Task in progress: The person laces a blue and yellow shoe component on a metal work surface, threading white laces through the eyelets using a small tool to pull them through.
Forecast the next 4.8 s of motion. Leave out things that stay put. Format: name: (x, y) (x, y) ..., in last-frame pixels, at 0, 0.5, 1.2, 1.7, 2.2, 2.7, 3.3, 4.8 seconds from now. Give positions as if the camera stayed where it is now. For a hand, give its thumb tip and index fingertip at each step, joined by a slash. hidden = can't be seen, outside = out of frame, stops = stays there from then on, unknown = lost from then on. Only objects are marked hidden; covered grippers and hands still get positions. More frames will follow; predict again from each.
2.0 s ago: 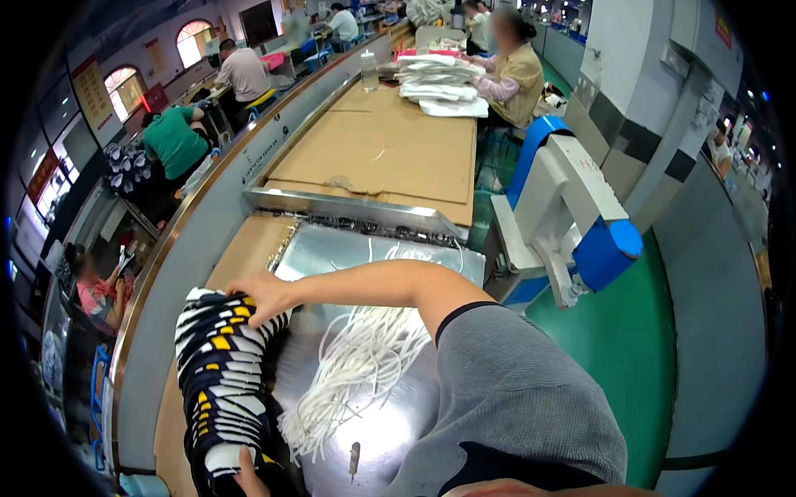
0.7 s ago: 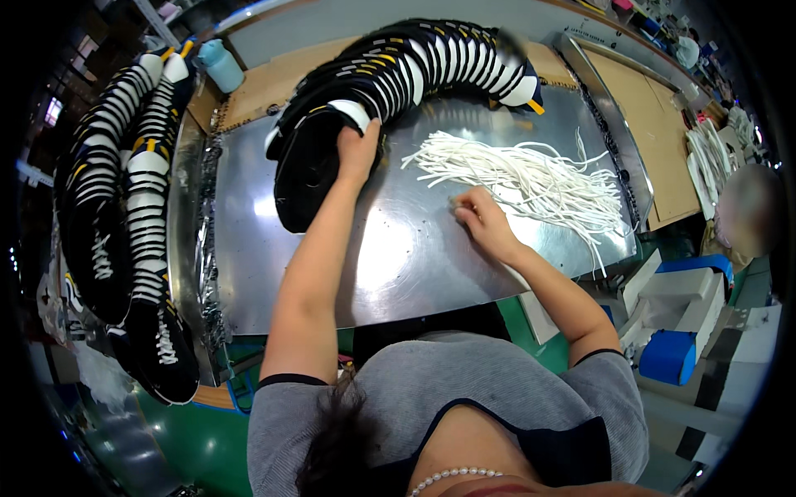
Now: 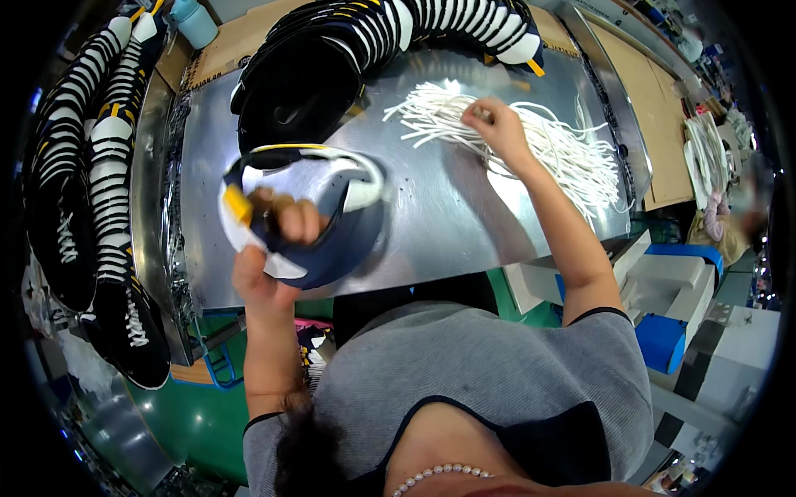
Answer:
navy, white and yellow shoe upper: (308, 217) (389, 219) (376, 218) (373, 217) (365, 225) (363, 233) (364, 213) (371, 222)
small lacing hook tool: (483, 114) (468, 149) (441, 211) (443, 234) (434, 234) (445, 204) (457, 171) (411, 181)
white shoelace: hidden (615, 324) (420, 244) (418, 245) (410, 256) (402, 264) (387, 265) (422, 231)
left hand: (246, 255)/(279, 173) (303, 256)/(292, 232) (383, 179)/(406, 193) (394, 213)/(404, 222) (395, 226)/(397, 224) (397, 240)/(395, 218) (355, 222)/(356, 215) (399, 227)/(383, 223)
right hand: (466, 118)/(472, 118) (764, 297)/(761, 278) (416, 211)/(418, 193) (423, 236)/(435, 218) (430, 235)/(430, 217) (405, 227)/(408, 206) (430, 179)/(430, 165) (390, 193)/(389, 171)

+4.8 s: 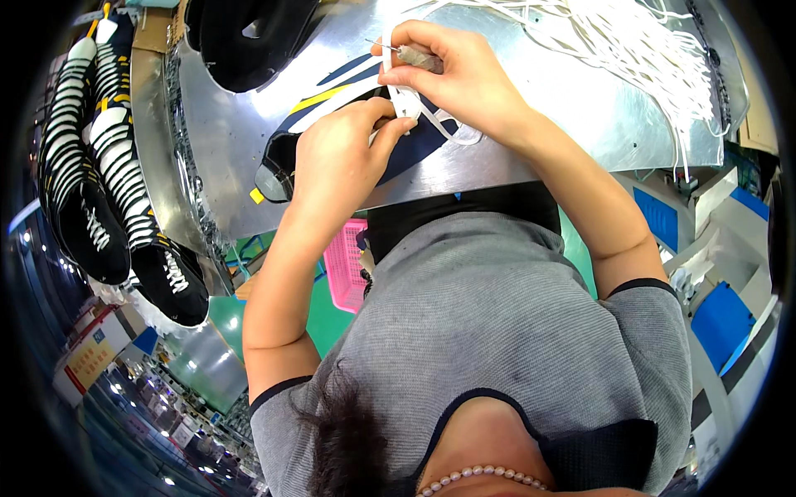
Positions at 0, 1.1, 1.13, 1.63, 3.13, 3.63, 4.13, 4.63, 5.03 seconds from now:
navy, white and yellow shoe upper: (367, 118) (374, 119) (371, 119) (343, 118) (382, 89) (401, 92) (401, 91) (388, 114) (382, 117)
small lacing hook tool: (417, 57) hidden hidden (479, 58) (499, 62) (505, 56) (533, 49) (485, 69) (451, 86)
white shoelace: (442, 124) (423, 114) (433, 127) (428, 192) (420, 149) (425, 144) (447, 127) (467, 146) (468, 145)
left hand: (408, 121)/(390, 117) (392, 143)/(409, 112) (385, 147)/(404, 116) (382, 121)/(396, 136) (352, 117)/(348, 116) (357, 113)/(353, 112) (301, 128)/(299, 125) (391, 117)/(392, 111) (395, 118)/(395, 110)
right hand: (384, 78)/(383, 50) (434, 128)/(451, 109) (457, 129)/(472, 111) (441, 74)/(458, 37) (478, 56)/(452, 41) (475, 62)/(466, 31) (508, 60)/(497, 39) (461, 100)/(452, 95) (443, 92)/(441, 88)

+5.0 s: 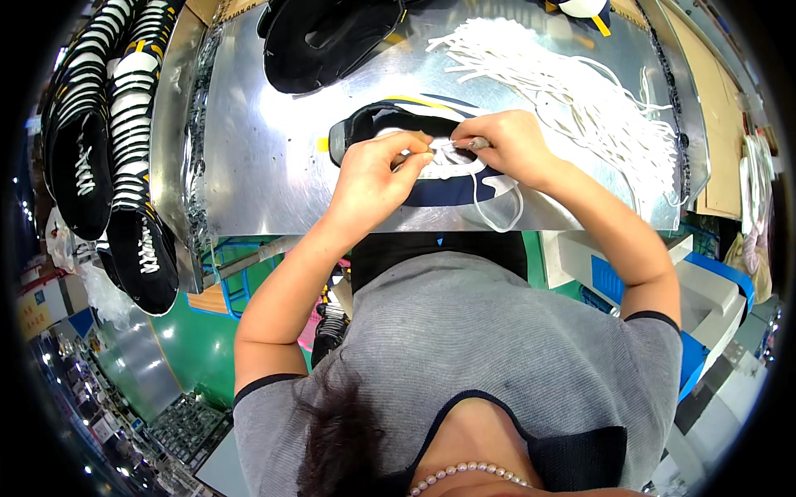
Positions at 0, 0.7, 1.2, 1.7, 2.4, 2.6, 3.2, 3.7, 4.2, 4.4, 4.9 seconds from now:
navy, white and yellow shoe upper: (427, 152) (439, 145) (479, 159) (461, 157) (461, 143) (461, 127) (461, 127) (432, 137) (450, 136) (452, 135) (447, 147)
small lacing hook tool: (470, 143) (464, 143) (562, 142) (554, 136) (543, 132) (562, 149) (480, 137) (485, 127) (494, 150) hidden hidden
white shoelace: (475, 193) (464, 195) (471, 208) (374, 127) (521, 184) (503, 156) (466, 180) (462, 183) (472, 178) (469, 175) (467, 184)
left hand: (425, 157)/(425, 151) (436, 152)/(438, 144) (437, 149)/(436, 147) (261, 135)/(260, 138) (461, 184)/(464, 172) (458, 137)/(462, 127) (435, 134)/(434, 127) (430, 116)/(436, 143) (442, 136)/(439, 132) (444, 137)/(440, 133) (435, 150)/(438, 166)
right hand: (462, 146)/(461, 143) (454, 145)/(449, 136) (543, 129)/(523, 127) (524, 133)/(534, 130) (521, 128)/(537, 127) (528, 140)/(524, 127) (454, 134)/(449, 133) (451, 128)/(458, 113) (474, 145)/(480, 134) (470, 146)/(473, 140) (476, 136)/(479, 125)

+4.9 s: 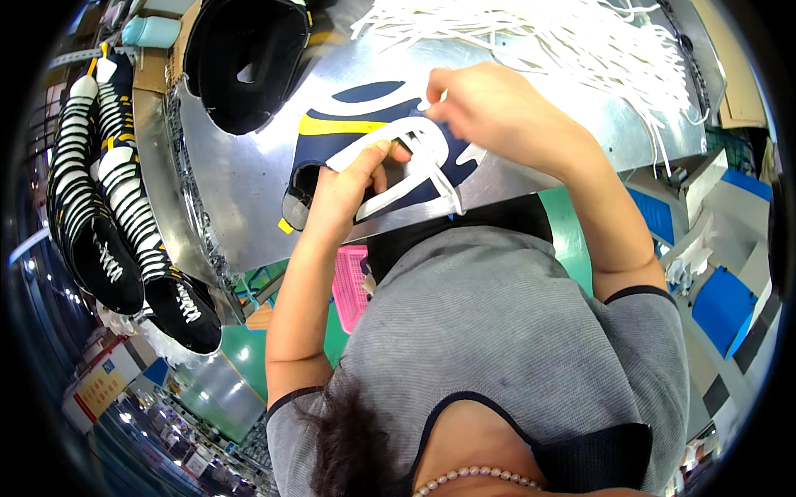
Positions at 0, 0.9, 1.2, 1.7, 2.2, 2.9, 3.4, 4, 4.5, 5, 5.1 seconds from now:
navy, white and yellow shoe upper: (379, 149) (383, 154) (375, 164) (373, 156) (384, 151) (370, 164) (380, 171) (362, 180) (358, 176) (376, 158) (380, 158)
small lacing hook tool: hidden hidden hidden (421, 174) (422, 170) (394, 159) (417, 72) (424, 143) (447, 127) (468, 114) (490, 118)
white shoelace: (435, 168) (418, 157) (421, 162) (413, 152) (418, 148) (433, 205) (403, 162) (414, 178) (403, 186) (413, 145) (409, 147)
left hand: (387, 146)/(399, 159) (311, 214)/(296, 202) (386, 179)/(371, 170) (395, 178)/(368, 159) (398, 181)/(368, 161) (399, 196)/(387, 191) (411, 206)/(374, 166) (383, 161)/(356, 145) (379, 176)/(357, 143) (358, 175)/(342, 148) (389, 201)/(354, 164)
right hand: (428, 113)/(431, 99) (407, 86)/(415, 70) (429, 129)/(425, 103) (423, 177)/(430, 154) (421, 173)/(431, 155) (403, 169)/(394, 164) (382, 96)/(375, 77) (402, 151)/(406, 131) (397, 156)/(401, 138) (445, 120)/(453, 111) (457, 122)/(461, 118)

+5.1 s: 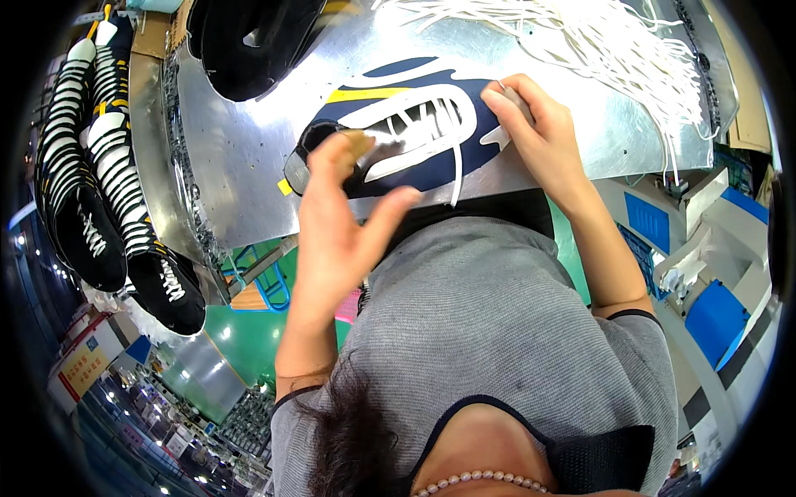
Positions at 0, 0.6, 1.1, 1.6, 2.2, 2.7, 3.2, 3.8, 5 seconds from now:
navy, white and yellow shoe upper: (400, 128) (393, 111) (383, 111) (386, 111) (388, 116) (379, 137) (407, 138) (385, 146) (389, 140)
small lacing hook tool: (516, 102) (496, 164) (443, 100) (471, 122) hidden hidden hidden (433, 96) (459, 107)
white shoelace: (429, 122) (445, 129) (414, 94) (430, 88) (416, 112) (401, 151) (452, 131) (408, 148) (421, 147)
left hand: (403, 178)/(367, 135) (402, 146)/(402, 115) (435, 131)/(406, 119) (426, 128)/(399, 124) (425, 156)/(414, 145) (409, 173)/(405, 169) (420, 180)/(411, 160) (368, 123)/(363, 98) (413, 128)/(376, 96)
right hand: (482, 102)/(485, 99) (463, 177)/(458, 169) (435, 108)/(424, 89) (457, 123)/(465, 107) (433, 142)/(450, 126) (426, 150)/(420, 139) (532, 0)/(520, 2) (402, 137)/(396, 126) (430, 109)/(432, 89)

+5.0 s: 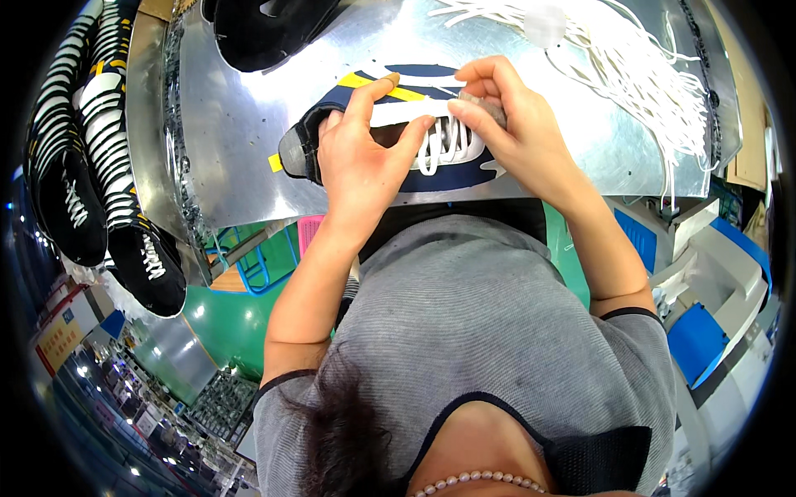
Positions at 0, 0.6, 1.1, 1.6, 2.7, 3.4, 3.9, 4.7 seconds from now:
navy, white and yellow shoe upper: (404, 130) (404, 117) (377, 128) (417, 118) (420, 108) (420, 109) (415, 114) (420, 118)
small lacing hook tool: (483, 108) hidden hidden (461, 135) (463, 156) (474, 161) (472, 149) hidden
white shoelace: (442, 143) (412, 135) (393, 130) hidden (450, 107) stops
left hand: (431, 122)/(397, 84) (410, 125)/(394, 83) (355, 121)/(334, 73) (416, 130)/(398, 75) (407, 155)/(404, 131) (426, 145)/(409, 131) (423, 155)/(409, 131) (429, 161)/(423, 144)
right hand: (455, 105)/(458, 86) (421, 130)/(423, 121) (404, 115)/(405, 101) (447, 131)/(435, 99) (432, 162)/(438, 155) (463, 158)/(474, 152) (466, 154)/(475, 150) (438, 149)/(450, 150)

